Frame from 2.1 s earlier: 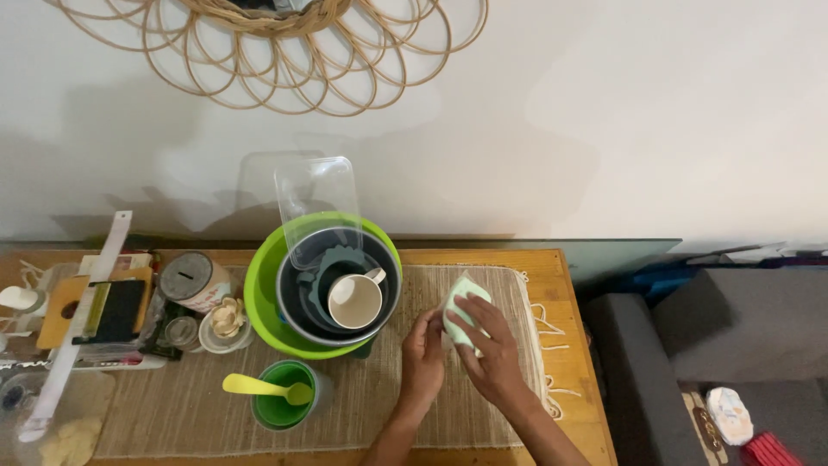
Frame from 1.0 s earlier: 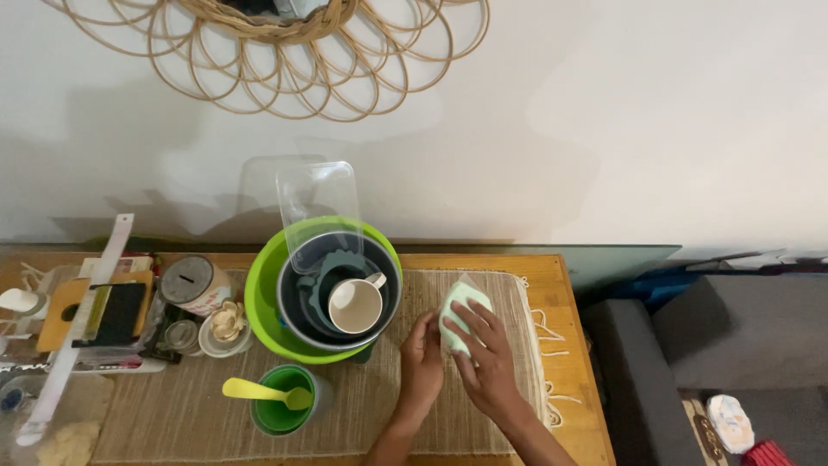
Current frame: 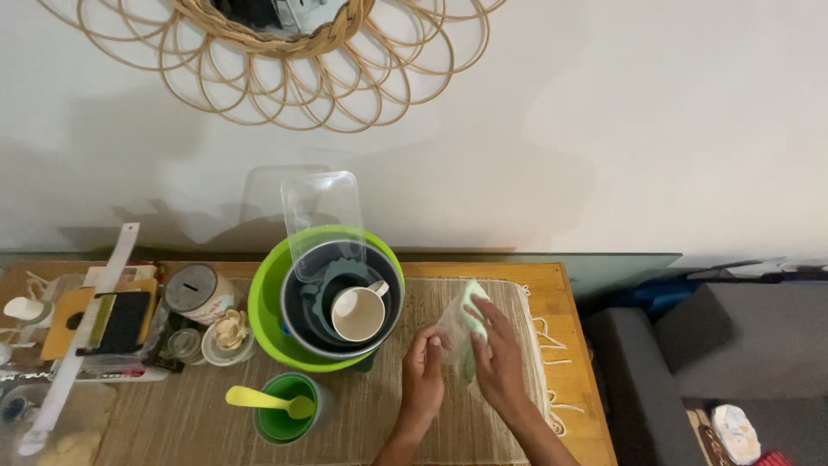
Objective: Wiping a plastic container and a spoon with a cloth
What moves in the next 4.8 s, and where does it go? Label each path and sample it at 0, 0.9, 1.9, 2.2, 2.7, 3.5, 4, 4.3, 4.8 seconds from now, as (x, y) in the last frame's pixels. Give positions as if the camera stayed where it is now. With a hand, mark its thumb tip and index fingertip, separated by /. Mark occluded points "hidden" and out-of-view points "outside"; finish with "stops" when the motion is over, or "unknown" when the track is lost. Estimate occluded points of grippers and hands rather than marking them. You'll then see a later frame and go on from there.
right hand: (476, 331)/(465, 307) (475, 326)/(467, 300) (481, 338)/(477, 304) (496, 324)/(488, 305) (496, 322)/(485, 306) (482, 326)/(471, 317) (476, 328)/(464, 322) (488, 312)/(482, 304) (489, 312)/(486, 304)

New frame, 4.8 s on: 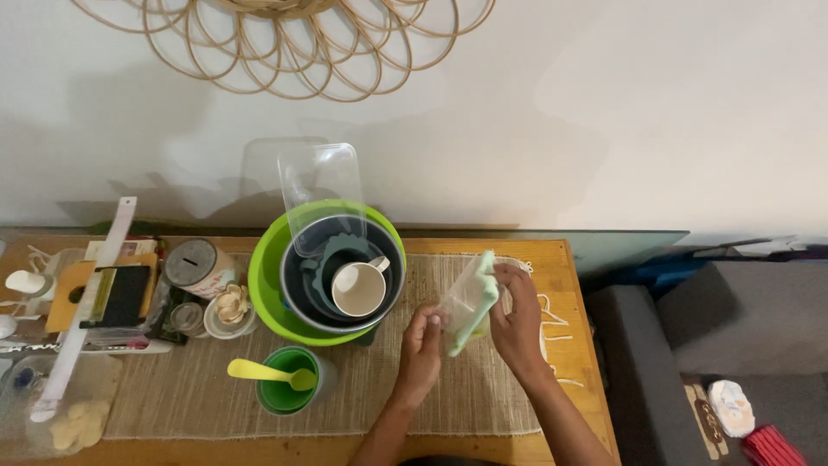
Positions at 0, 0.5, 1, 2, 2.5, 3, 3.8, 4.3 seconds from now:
small clear plastic container: (462, 300) (462, 302) (464, 302) (467, 305) (455, 292) (463, 292) (441, 309) (456, 315)
light green cloth: (479, 303) (476, 304) (481, 305) (486, 306) (490, 314) (493, 332) (494, 337) (452, 322)
left hand: (436, 316)/(447, 319) (435, 319)/(447, 321) (436, 320)/(448, 323) (438, 324)/(449, 325) (460, 334)/(463, 314) (462, 336)/(449, 297) (408, 306)/(441, 293) (423, 311)/(454, 298)
right hand: (492, 290)/(489, 282) (489, 289)/(488, 280) (494, 289)/(492, 278) (500, 296)/(493, 282) (502, 296)/(496, 296) (500, 295)/(497, 303) (494, 311)/(492, 311) (454, 346)/(451, 312)

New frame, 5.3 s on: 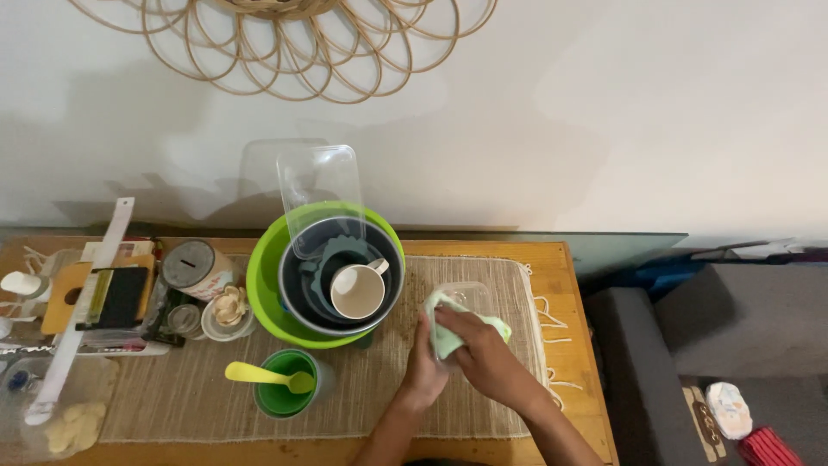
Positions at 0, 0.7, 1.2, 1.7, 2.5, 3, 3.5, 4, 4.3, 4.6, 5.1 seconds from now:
small clear plastic container: (458, 317) (458, 318) (461, 310) (461, 297) (462, 303) (462, 302) (460, 305) (461, 299) (464, 303) stops
light green cloth: (462, 331) (470, 317) (482, 314) (479, 309) (491, 320) (475, 321) (482, 299) (492, 315) (489, 308) (478, 309) (485, 299)
left hand: (422, 314)/(456, 302) (419, 313)/(455, 307) (423, 294)/(458, 288) (418, 285)/(453, 269) (420, 290)/(451, 274) (420, 293)/(455, 279) (418, 294)/(454, 284) (418, 288)/(450, 270) (421, 291)/(457, 285) (420, 295)/(456, 296) (425, 296)/(460, 287)
right hand: (460, 346)/(431, 314) (465, 341)/(441, 302) (470, 335)/(461, 306) (463, 334)/(460, 330) (468, 329)/(460, 308) (454, 340)/(444, 340) (464, 323)/(448, 284) (467, 325)/(458, 299) (466, 321)/(460, 291) (459, 340)/(431, 307) (472, 327)/(454, 285)

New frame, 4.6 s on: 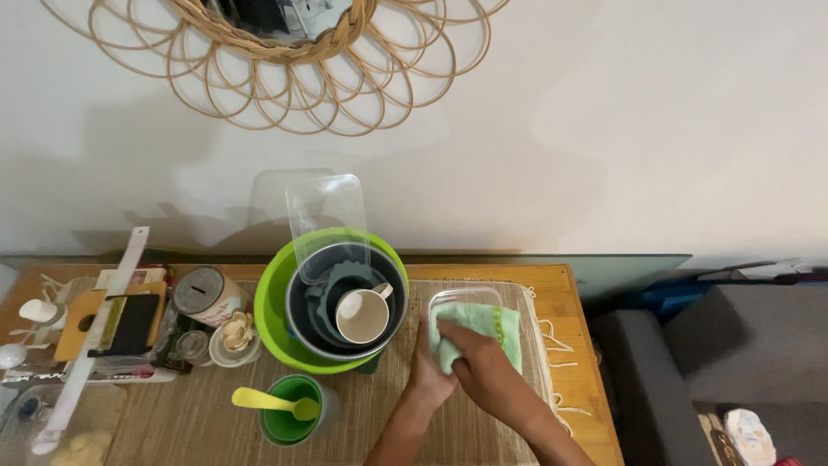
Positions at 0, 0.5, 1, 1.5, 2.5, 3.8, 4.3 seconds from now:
small clear plastic container: (464, 322) (464, 328) (463, 324) (464, 321) (470, 308) stops
light green cloth: (479, 330) (486, 320) (485, 331) (472, 343) (475, 345) (461, 337) (456, 335)
left hand: (423, 316)/(458, 317) (427, 318)/(462, 308) (424, 314)/(452, 299) (422, 315)/(453, 303) (439, 330)/(455, 293) (422, 305)/(475, 312) (430, 323)/(475, 303)
right hand: (461, 361)/(432, 328) (474, 348)/(455, 306) (469, 343)/(461, 323) (454, 358)/(434, 349) (454, 372)/(455, 341) (467, 363)/(450, 339) (456, 354)/(454, 344)

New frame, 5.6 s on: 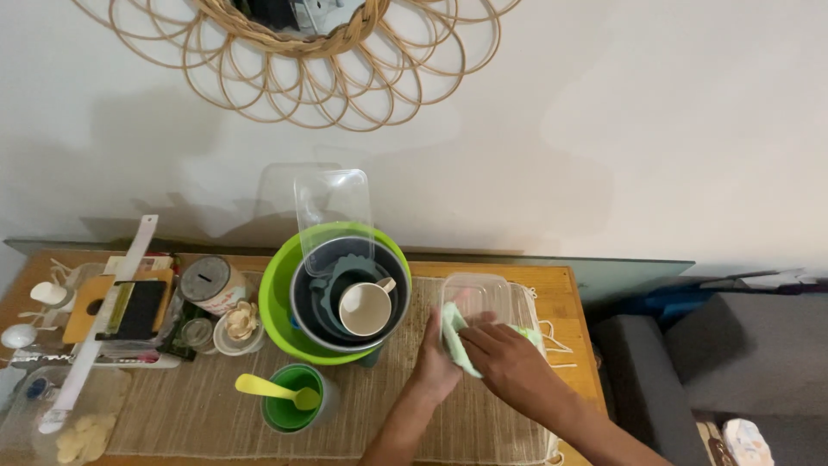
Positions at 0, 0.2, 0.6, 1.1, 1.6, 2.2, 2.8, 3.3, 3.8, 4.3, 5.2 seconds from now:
small clear plastic container: (475, 308) (469, 304) (468, 313) (472, 305) (460, 306) (465, 317) (451, 318) (473, 319) (471, 309) (466, 283) outside
light green cloth: (461, 339) (465, 336) (460, 344) (456, 335) (457, 339) (475, 324) (481, 343) (506, 395) (492, 384) (492, 341) (488, 363)
left hand: (433, 308)/(470, 290) (420, 299)/(469, 293) (430, 302)/(471, 294) (433, 314)/(477, 302) (430, 322)/(458, 288) (433, 312)/(476, 308) (415, 315)/(447, 294) (430, 330)/(447, 306) (431, 330)/(436, 313) (444, 314)/(438, 290) (425, 323)/(419, 297)
right hand: (471, 359)/(459, 342) (477, 354)/(465, 341) (466, 357)/(462, 352) (460, 356)/(458, 348) (469, 351)/(459, 342) (492, 358)/(460, 314) (479, 362)/(463, 354) (508, 370)/(501, 334) (502, 365)/(502, 325) (505, 335)/(515, 293) (507, 354)/(513, 313)

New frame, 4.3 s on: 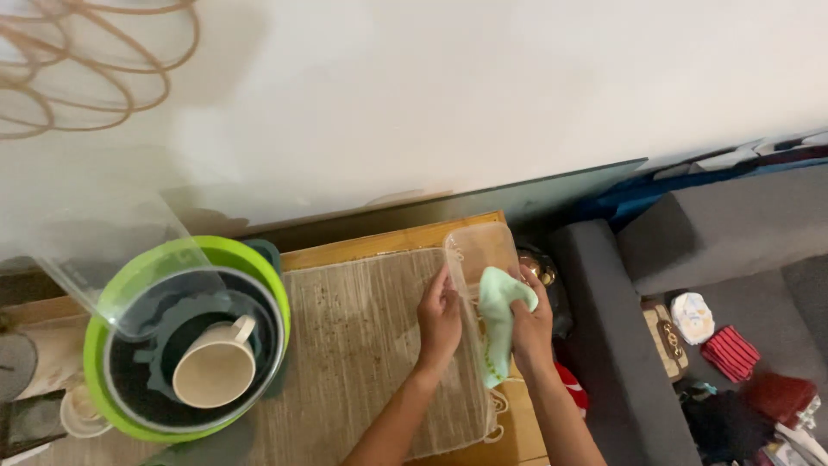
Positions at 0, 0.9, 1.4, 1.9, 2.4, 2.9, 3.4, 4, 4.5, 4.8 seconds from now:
small clear plastic container: (483, 259) (574, 288) stops
light green cloth: (499, 317) (496, 339) (460, 360) (456, 366) (440, 391) (454, 402) (454, 407) (461, 407) (471, 391) (478, 381)
yellow plastic spoon: (284, 366) (284, 366) (284, 366) (284, 366) (284, 366) (284, 366) (446, 324) (447, 325) (477, 314) (494, 310)
left hand: (451, 290)/(445, 265) (432, 299)/(425, 273) (433, 335)/(424, 303) (432, 344)/(436, 321) (377, 374)/(353, 332) (416, 360)/(416, 319) (422, 375)/(428, 330) (451, 384)/(456, 350) (454, 347)/(457, 357) (448, 330)/(452, 314)
right hand: (513, 311)/(523, 269) (517, 330)/(523, 289) (476, 343)/(473, 299) (466, 344)/(467, 303) (453, 363)/(450, 313) (465, 377)/(453, 324) (468, 387)/(454, 335) (471, 405)/(457, 351) (475, 392)/(454, 345) (494, 373)/(480, 345)

